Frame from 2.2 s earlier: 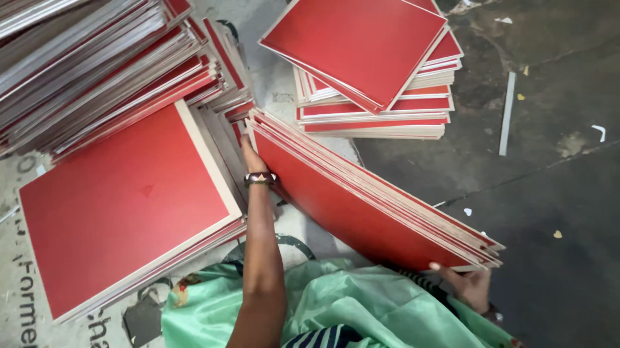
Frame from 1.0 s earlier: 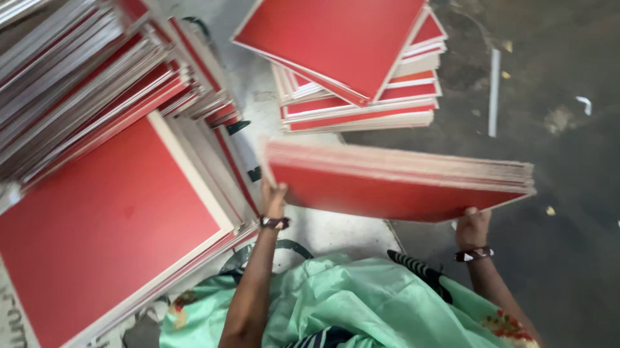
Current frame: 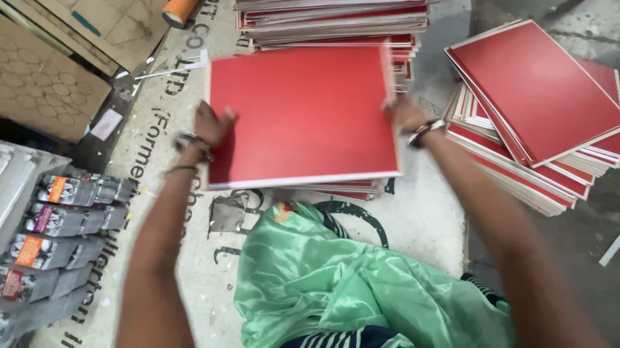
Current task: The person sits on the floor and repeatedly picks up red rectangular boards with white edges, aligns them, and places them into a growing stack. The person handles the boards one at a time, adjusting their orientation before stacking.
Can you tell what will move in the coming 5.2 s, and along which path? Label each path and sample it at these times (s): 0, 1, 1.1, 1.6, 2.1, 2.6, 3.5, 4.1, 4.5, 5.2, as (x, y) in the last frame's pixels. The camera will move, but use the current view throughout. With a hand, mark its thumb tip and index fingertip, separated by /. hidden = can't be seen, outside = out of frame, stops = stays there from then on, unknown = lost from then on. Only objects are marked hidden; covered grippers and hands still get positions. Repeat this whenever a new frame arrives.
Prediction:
bunch of red boards with white edges: (300, 116) (276, 109) stops
bunch of red boards with white edges: (535, 92) (533, 95) (534, 94) (488, 164) (462, 189) (526, 201) (504, 216) (479, 217) (463, 207) (448, 209)
left hand: (234, 96)/(194, 85) (460, 232)/(468, 202) (459, 225)/(465, 200) (421, 189)/(415, 190) (406, 198)/(401, 203) (443, 221)/(443, 218) (499, 198)/(467, 160) (471, 205)/(436, 161) (459, 191)/(433, 148) (449, 192)/(439, 148)
right hand: (384, 98)/(386, 85) (495, 158)/(522, 131) (508, 140)/(527, 123) (435, 237)/(446, 218) (511, 180)/(530, 178) (579, 213)/(614, 204) (518, 239)/(504, 213) (474, 240)/(469, 214) (453, 219)/(458, 199) (446, 213)/(443, 194)

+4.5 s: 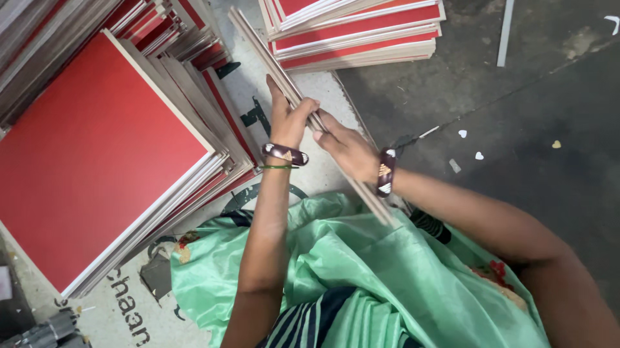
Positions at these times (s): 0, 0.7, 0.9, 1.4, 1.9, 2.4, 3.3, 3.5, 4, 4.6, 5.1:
bunch of red boards with white edges: (315, 121) (296, 139) (297, 140) (300, 133) (299, 129) (302, 134) (297, 135) (299, 134) (299, 129) stops
left hand: (312, 102)/(268, 75) (295, 115)/(266, 74) (297, 115)/(265, 74) (302, 113)/(265, 73) (297, 114)/(261, 74) (292, 117)/(257, 76) (291, 116)/(260, 80) (292, 112)/(260, 76) (298, 102)/(262, 68) (288, 107)/(258, 74) (296, 100)/(270, 68)
right hand: (319, 136)/(318, 109) (305, 139)/(298, 118) (306, 139)/(299, 120) (314, 129)/(304, 117) (320, 121)/(315, 100) (426, 87)/(412, 81) (408, 110)/(410, 114) (439, 103)/(440, 81) (309, 136)/(310, 112) (431, 112)/(432, 90) (309, 129)/(310, 112)

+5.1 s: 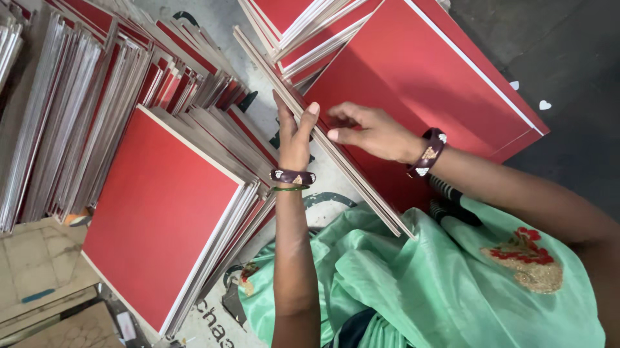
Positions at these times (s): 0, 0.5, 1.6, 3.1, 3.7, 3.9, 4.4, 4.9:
bunch of red boards with white edges: (325, 135) (333, 125) (337, 126) (326, 139) (333, 137) (342, 133) (321, 130) (324, 134)
left hand: (313, 107)/(282, 85) (315, 106)/(279, 87) (322, 96)/(282, 82) (306, 121)/(269, 96) (307, 113)/(274, 94) (321, 98)/(284, 84) (306, 113)/(271, 96) (310, 114)/(272, 96)
right hand: (332, 133)/(331, 115) (396, 90)/(383, 54) (356, 123)/(345, 113) (339, 141)/(331, 135) (454, 60)/(451, 42) (388, 116)/(382, 101) (356, 131)/(350, 130) (349, 140)/(342, 137)

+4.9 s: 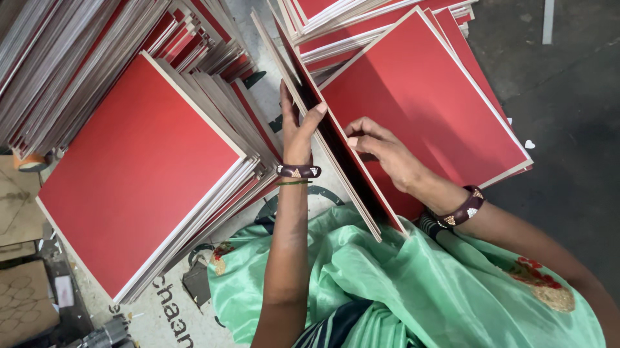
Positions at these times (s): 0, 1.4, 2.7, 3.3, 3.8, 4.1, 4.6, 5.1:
bunch of red boards with white edges: (329, 130) (328, 133) (317, 139) (338, 129) (320, 132) (332, 122) (342, 117) (349, 121)
left hand: (320, 107)/(284, 81) (312, 96)/(286, 77) (300, 127)/(272, 96) (334, 102)/(298, 72) (301, 108)/(274, 87) (312, 96)/(292, 68) (325, 79)/(296, 65) (337, 79)/(308, 65)
right hand: (353, 141)/(346, 137) (343, 152)/(334, 137) (454, 119)/(452, 116) (375, 154)/(369, 133) (468, 129)/(471, 97) (450, 107)/(459, 74) (371, 139)/(365, 131) (359, 136)/(346, 126)

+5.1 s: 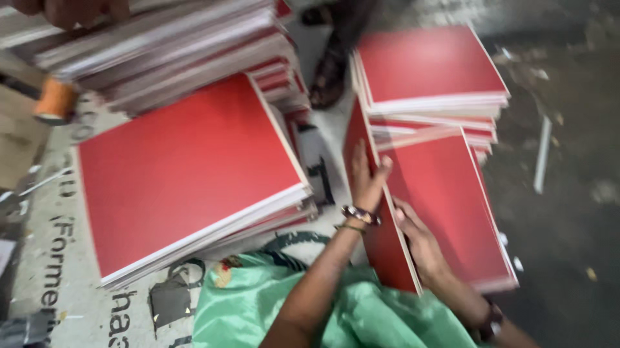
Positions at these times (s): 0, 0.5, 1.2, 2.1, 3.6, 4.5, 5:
bunch of red boards with white edges: (387, 198) (376, 203) (392, 201) (393, 196) (398, 212) (406, 219) (384, 207)
left hand: (389, 161)/(360, 141) (357, 165)/(338, 146) (340, 164)/(325, 144) (361, 180)/(343, 153) (355, 187)/(342, 160) (388, 306)/(374, 238) (340, 272)/(315, 220)
right hand: (400, 213)/(385, 201) (401, 213)/(391, 199) (490, 210)/(497, 194) (373, 230)/(366, 214) (392, 319)/(386, 291) (416, 293)/(413, 278) (437, 252)/(438, 259)

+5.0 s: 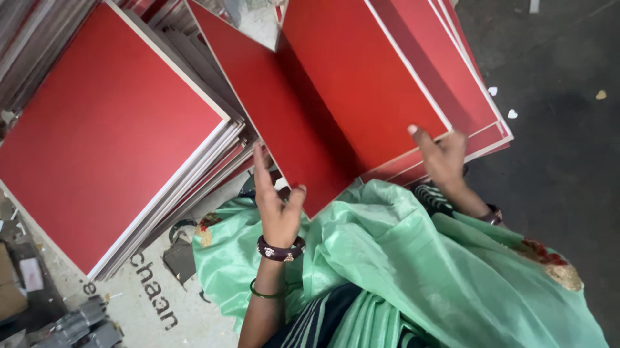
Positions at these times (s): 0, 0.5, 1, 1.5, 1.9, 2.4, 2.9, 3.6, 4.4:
bunch of red boards with white edges: (334, 97) (376, 86) (379, 103) (369, 105) (359, 92) (432, 94) (405, 113) (438, 93) (102, 84)
left hand: (302, 186)/(256, 142) (469, 158)/(444, 110) (320, 145)/(284, 133) (343, 156)/(308, 133) (352, 146)/(309, 121) (327, 123)/(277, 95) (305, 129)/(276, 100) (324, 110)/(316, 107) (10, 193)/outside
right hand: (413, 125)/(417, 133) (512, 124)/(492, 119) (482, 84)/(491, 79) (406, 103)/(422, 76) (378, 97)/(394, 61) (450, 88)/(458, 58) (552, 103)/(603, 53) (526, 116)/(521, 108) outside

